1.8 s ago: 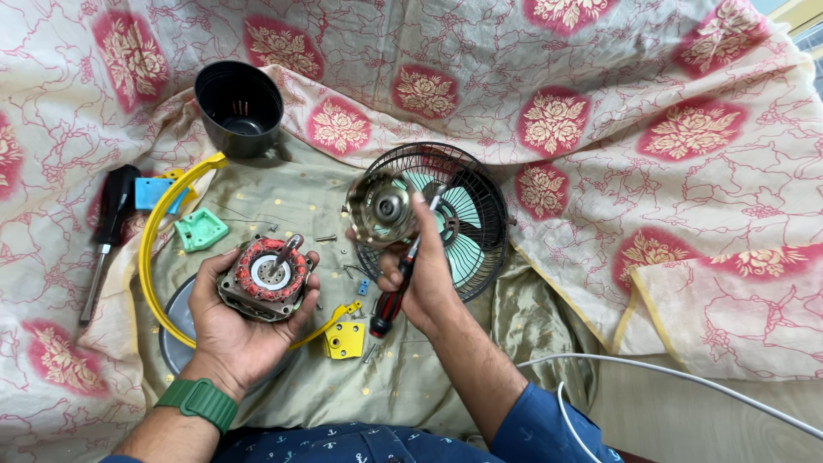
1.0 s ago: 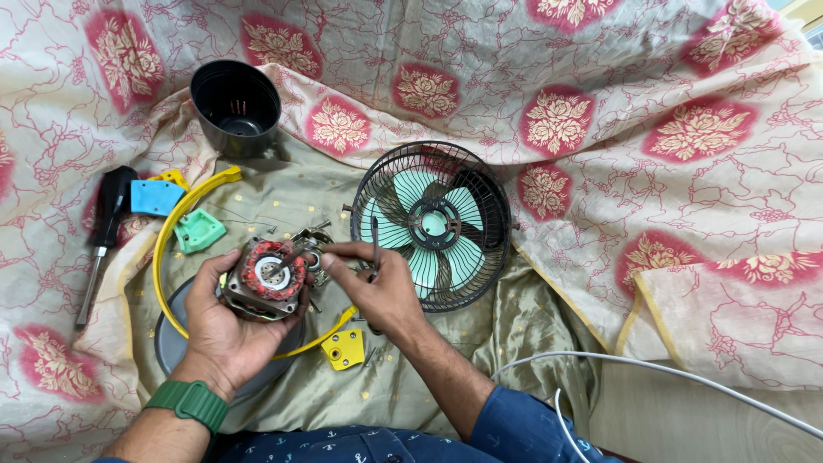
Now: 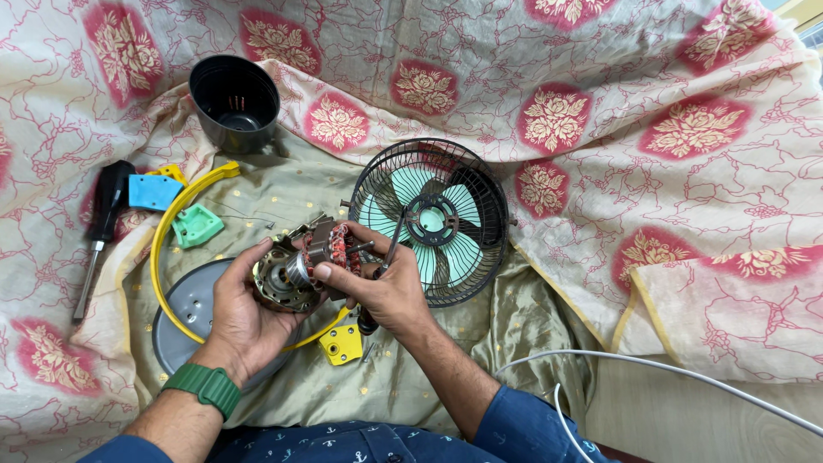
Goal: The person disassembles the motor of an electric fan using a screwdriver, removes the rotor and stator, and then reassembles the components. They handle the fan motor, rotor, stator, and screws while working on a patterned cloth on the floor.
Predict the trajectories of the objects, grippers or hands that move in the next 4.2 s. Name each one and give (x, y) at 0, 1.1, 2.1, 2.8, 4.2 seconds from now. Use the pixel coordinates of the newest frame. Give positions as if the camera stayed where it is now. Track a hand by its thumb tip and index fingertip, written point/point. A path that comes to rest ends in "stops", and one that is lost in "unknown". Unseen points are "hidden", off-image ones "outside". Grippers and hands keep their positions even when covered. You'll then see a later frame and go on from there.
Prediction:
stator with red copper windings: (332, 257) (355, 266) (367, 262) (384, 264) (379, 274)
silver rotor with shaft: (301, 269) (334, 273) (338, 271) (302, 255) (302, 267)
brass-coloured motor end cap: (279, 279) (320, 284) (340, 281) (338, 289) (338, 289)
red and black screwdriver: (379, 277) (395, 286) (399, 295) (392, 318) (388, 321)
left hand: (262, 242)/(305, 238) (308, 263)/(322, 264) (337, 288)/(327, 255) (300, 260)/(304, 245) (330, 259)/(329, 252)
right hand: (322, 270)/(338, 225) (351, 257)/(364, 229) (378, 245)/(381, 232) (418, 236)/(376, 253) (401, 250)/(364, 261)

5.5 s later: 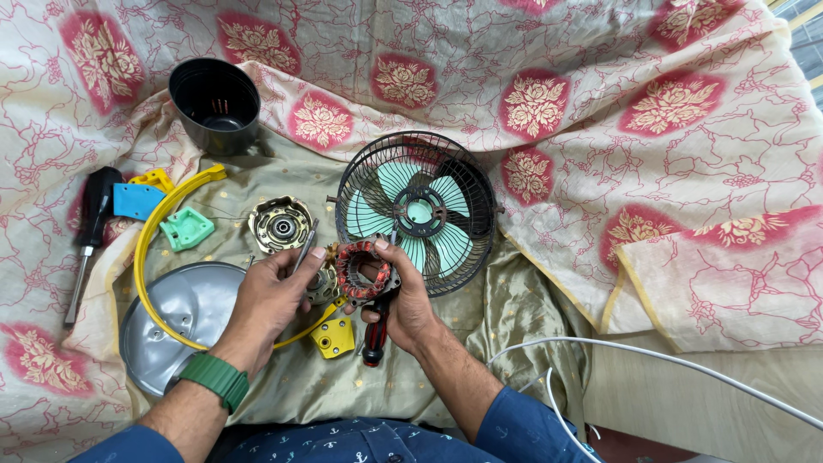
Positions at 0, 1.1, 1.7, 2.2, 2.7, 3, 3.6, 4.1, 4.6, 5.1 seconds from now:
stator with red copper windings: (366, 270) (360, 268) (355, 274) (363, 278) (366, 274) (367, 273) (344, 287) (361, 270) (367, 261) (360, 258)
silver rotor with shaft: (297, 268) (314, 268) (318, 272) (317, 295) (310, 302) (313, 297) (304, 289) stops
left hand: (321, 250)/(324, 264) (324, 256)/(324, 286) (326, 252)/(320, 253) (330, 253)/(339, 222) (336, 261)/(343, 233) (332, 268)/(344, 244) (309, 232)/(299, 285) (295, 259)/(320, 257) (320, 301)/(322, 250) (312, 312)/(318, 255)
right hand: (383, 242)/(346, 256) (377, 245)/(346, 233) (366, 255)/(351, 231) (370, 261)/(351, 237) (378, 251)/(355, 237) (380, 249)/(346, 246) (357, 261)/(320, 262) (384, 240)/(350, 260) (388, 236)/(357, 254) (368, 243)/(357, 245)

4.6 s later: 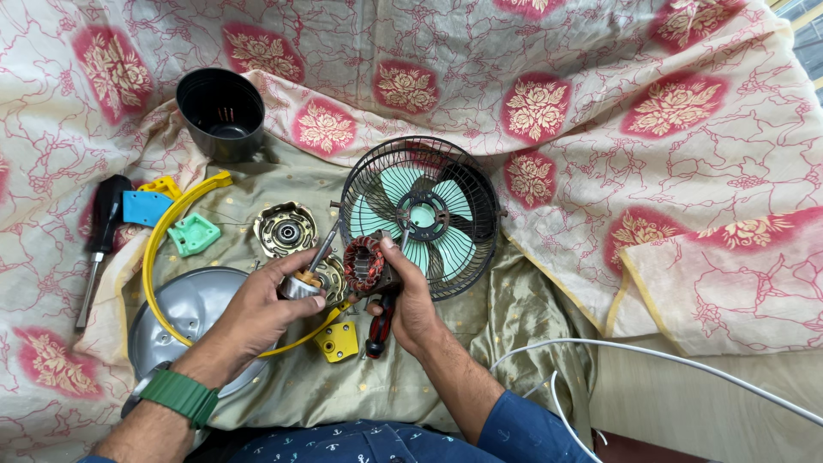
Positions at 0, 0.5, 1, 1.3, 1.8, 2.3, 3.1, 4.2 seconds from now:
stator with red copper windings: (368, 264) (361, 261) (351, 270) (347, 266) (343, 265) (342, 255) (349, 266) (321, 267)
silver rotor with shaft: (302, 287) (302, 289) (325, 270) (327, 265) (331, 265) (329, 255) (348, 265) (320, 266)
red and black screwdriver: (385, 311) (386, 306) (374, 311) (373, 307) (368, 308) stops
left hand: (322, 304)/(324, 254) (314, 316)/(320, 259) (333, 292)/(322, 256) (331, 287)/(321, 247) (323, 271)/(321, 260) (321, 264)/(313, 253) (334, 257)/(344, 266) (310, 276)/(320, 267)
right hand: (388, 239)/(359, 257) (369, 247)/(358, 248) (362, 249)/(348, 261) (363, 254)/(344, 251) (363, 250)/(341, 255) (356, 247)/(337, 249) (378, 235)/(333, 253) (335, 274)/(333, 272)

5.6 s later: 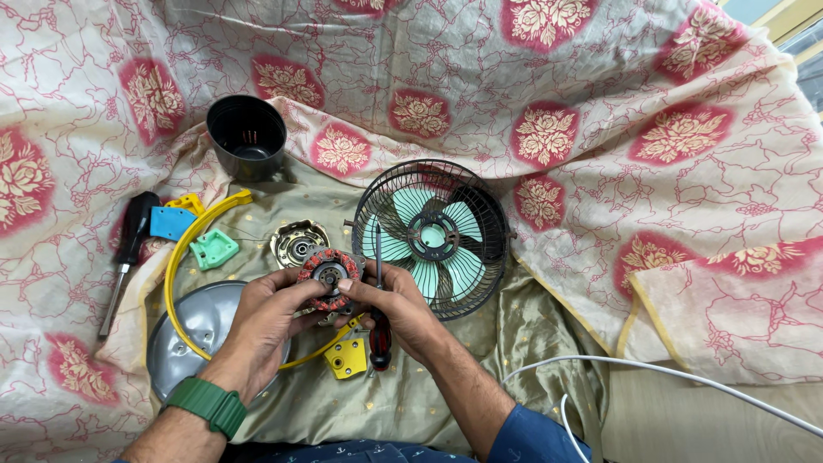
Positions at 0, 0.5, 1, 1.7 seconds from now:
stator with red copper windings: (332, 280) (328, 282) (346, 259) (361, 251)
silver rotor with shaft: (331, 278) (327, 279) (346, 260) (361, 251)
red and black screwdriver: (379, 324) (372, 327) (381, 312) (386, 308)
left hand: (322, 284)/(324, 277) (321, 285)/(323, 278) (312, 249)/(284, 224) (309, 283)/(289, 224)
right hand: (342, 285)/(339, 279) (342, 295)/(339, 283) (361, 271)/(355, 259) (373, 264)/(371, 257)

